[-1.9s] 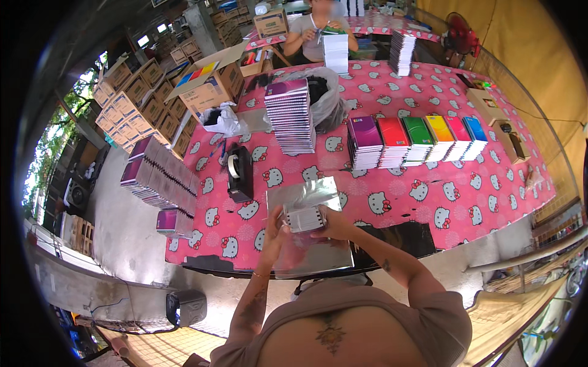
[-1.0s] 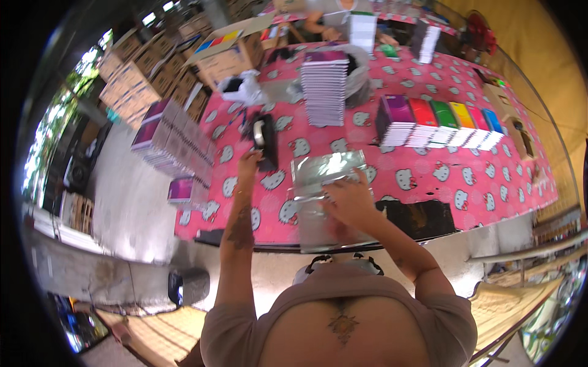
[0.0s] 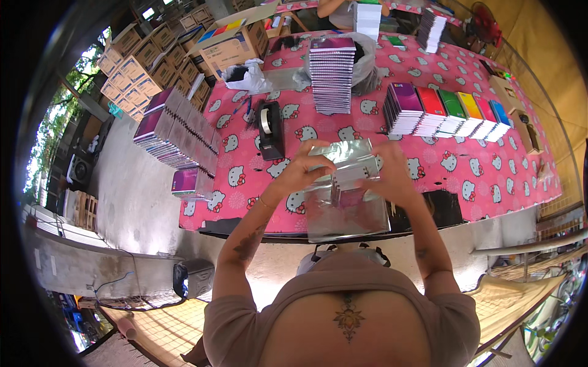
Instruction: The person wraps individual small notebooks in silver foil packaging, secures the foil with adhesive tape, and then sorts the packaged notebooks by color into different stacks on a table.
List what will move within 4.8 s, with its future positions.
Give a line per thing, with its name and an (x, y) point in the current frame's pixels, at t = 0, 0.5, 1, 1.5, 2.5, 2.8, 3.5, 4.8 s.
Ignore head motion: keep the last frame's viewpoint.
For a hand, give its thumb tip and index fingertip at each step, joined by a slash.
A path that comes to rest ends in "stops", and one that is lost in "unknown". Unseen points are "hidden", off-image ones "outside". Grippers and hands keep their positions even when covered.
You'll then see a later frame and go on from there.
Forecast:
plastic-wrapped bundle of notebooks: (354, 179) (349, 185) (345, 181) (344, 188) (347, 184) (347, 184) (348, 182) (182, 173)
left hand: (328, 174)/(334, 169) (356, 168)/(363, 148) (342, 180)/(343, 159) (348, 180)/(344, 175) (267, 149)/(270, 151) (307, 152)/(305, 147) (316, 183)/(320, 164) (410, 164)/(403, 136)
right hand: (360, 183)/(367, 156) (357, 200)/(351, 182) (353, 178)/(348, 162) (356, 186)/(355, 169) (356, 173)/(353, 156) (356, 177)/(355, 155) (368, 181)/(372, 160) (398, 175)/(392, 170)

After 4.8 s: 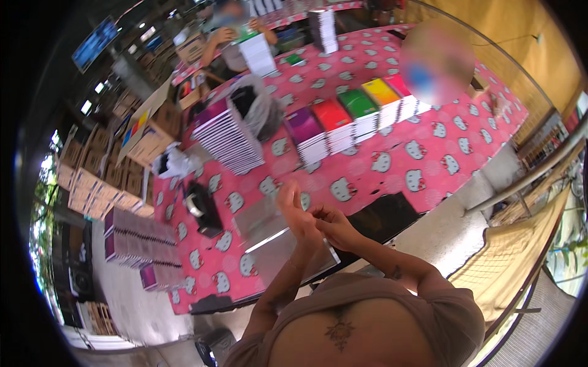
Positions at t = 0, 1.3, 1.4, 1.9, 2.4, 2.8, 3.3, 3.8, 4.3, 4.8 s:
yellow spiral notebook: (379, 92) (379, 92) (384, 91) (425, 126) (445, 131) (453, 130) stops
green spiral notebook: (357, 103) (357, 103) (357, 103) (372, 97) (455, 96) (451, 128) (473, 109) (473, 109) (473, 109) hidden
pink spiral notebook: (399, 85) (399, 85) (399, 85) (399, 85) (399, 85) (399, 85) (422, 82) (444, 139) (458, 130) (458, 130)
left hand: (303, 215)/(292, 185) (418, 161)/(419, 145) (391, 129)/(386, 113) (364, 122)/(362, 112) (417, 127)/(421, 114) (436, 174)/(434, 161) (403, 103)/(395, 88) (424, 172)/(429, 162) (367, 125)/(362, 110) (343, 133)/(342, 118)
right hand: (311, 218)/(305, 214) (421, 117)/(418, 104) (401, 112)/(397, 98) (435, 128)/(431, 122) (438, 132)/(440, 130) (440, 151)/(439, 143) (425, 96)/(421, 88) (445, 151)/(444, 145) (388, 124)/(385, 110) (363, 121)/(360, 105)

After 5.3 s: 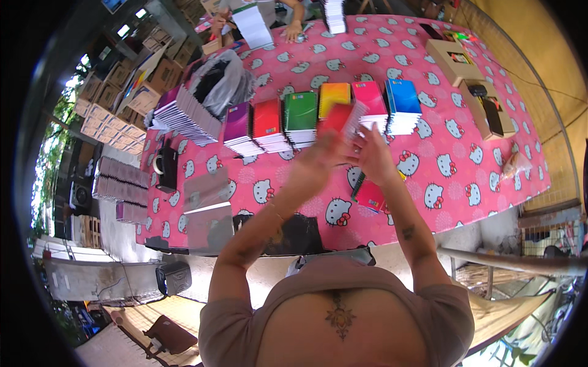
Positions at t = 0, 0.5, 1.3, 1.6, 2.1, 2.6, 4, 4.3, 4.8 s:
red spiral notebook: (340, 122) (379, 183) (353, 195) (353, 195) hidden hidden hidden hidden hidden
purple spiral notebook: (237, 122) (237, 122) (365, 175) (365, 186) (275, 228) hidden hidden hidden hidden
bundle of assorted spiral notebooks: hidden hidden hidden hidden (288, 225) (272, 222) (209, 210) stops
left hand: (332, 160)/(342, 141) (368, 181)/(366, 161) (351, 168)/(370, 162) (354, 179)/(351, 157) (277, 240)/(277, 231) (273, 237)/(266, 204) (201, 205)/(204, 212) (192, 200)/(196, 203) (200, 231)/(196, 227)
right hand: (373, 125)/(351, 123) (377, 183)/(409, 174) (379, 177)/(384, 169) (372, 178)/(375, 177) (297, 208)/(294, 210) (265, 235)/(284, 207) (216, 204)/(223, 208) (220, 199)/(233, 202) (228, 235)/(229, 226)

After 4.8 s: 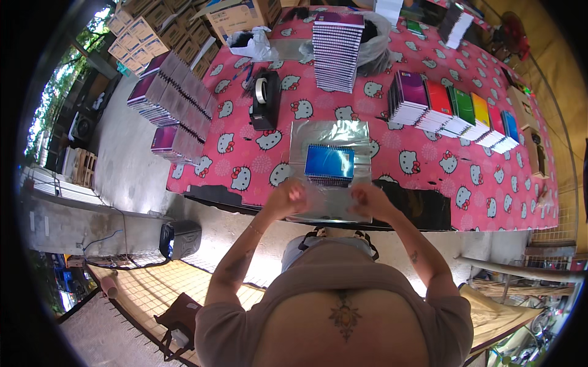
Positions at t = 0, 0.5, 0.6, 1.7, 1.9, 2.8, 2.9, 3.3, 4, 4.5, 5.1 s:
clear plastic wrapping sheet: (330, 174) (330, 174) (330, 174) (332, 172) (330, 168) (333, 158) (331, 157) (332, 156) (331, 154) (330, 155) (334, 151)
left hand: (304, 190)/(298, 183) (316, 179)/(315, 162) (316, 179)/(314, 162) (304, 171)/(303, 168) (305, 154)/(301, 153) (324, 127)/(322, 126) (324, 129)/(322, 127) (328, 135)/(330, 130) (325, 133)/(325, 129) (325, 133)/(322, 127) (335, 124)/(330, 121)
right hand: (352, 200)/(354, 190) (353, 176)/(360, 162) (348, 174)/(355, 158) (361, 178)/(367, 168) (353, 178)/(362, 163) (324, 187)/(327, 169) (324, 188)/(324, 171) (327, 188)/(325, 170) (328, 187)/(325, 171) (326, 187)/(322, 171) (331, 188)/(327, 171)

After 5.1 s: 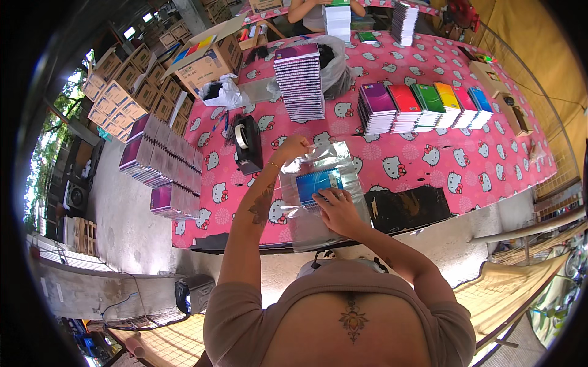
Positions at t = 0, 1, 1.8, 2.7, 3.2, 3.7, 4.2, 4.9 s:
clear plastic wrapping sheet: (319, 178) (316, 183) stops
left hand: (313, 152)/(308, 151) (314, 183)/(317, 175) (318, 192)/(318, 188) (322, 197)/(323, 182) (238, 161)/(239, 161) (235, 164)/(236, 164) (245, 177)/(244, 180) (318, 198)/(305, 197)
right hand: (325, 212)/(317, 198) (315, 218)/(313, 198) (318, 215)/(314, 193) (332, 202)/(327, 184) (330, 204)/(327, 187) (329, 206)/(323, 189) (331, 205)/(327, 189) (321, 194)/(320, 177)

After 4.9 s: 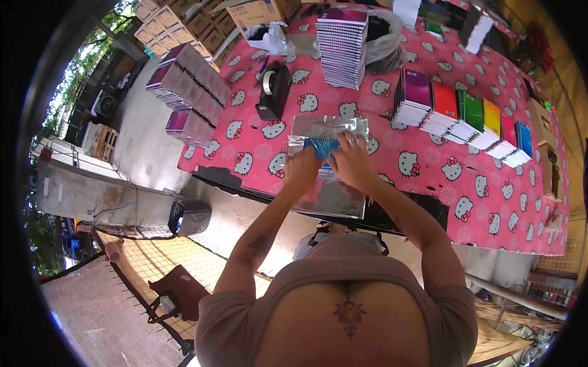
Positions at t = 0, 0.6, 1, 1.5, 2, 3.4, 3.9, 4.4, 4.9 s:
bundle of assorted spiral notebooks: (326, 154) (314, 153) (316, 150) (314, 158) (321, 157) (324, 164) (321, 159) stops
left hand: (325, 164)/(314, 158) (301, 160)/(295, 147) (312, 163)/(302, 136) (266, 104)/(263, 102) (263, 111)/(263, 112) (327, 135)/(323, 112) (311, 161)/(312, 140) (317, 156)/(316, 132) (259, 103)/(253, 101)
right hand: (329, 161)/(334, 144) (336, 143)/(328, 131) (347, 171)/(346, 128) (330, 129)/(329, 108) (338, 135)/(337, 120) (327, 169)/(325, 152) (328, 160)/(323, 142) (326, 156)/(324, 137) (324, 151)/(333, 134)

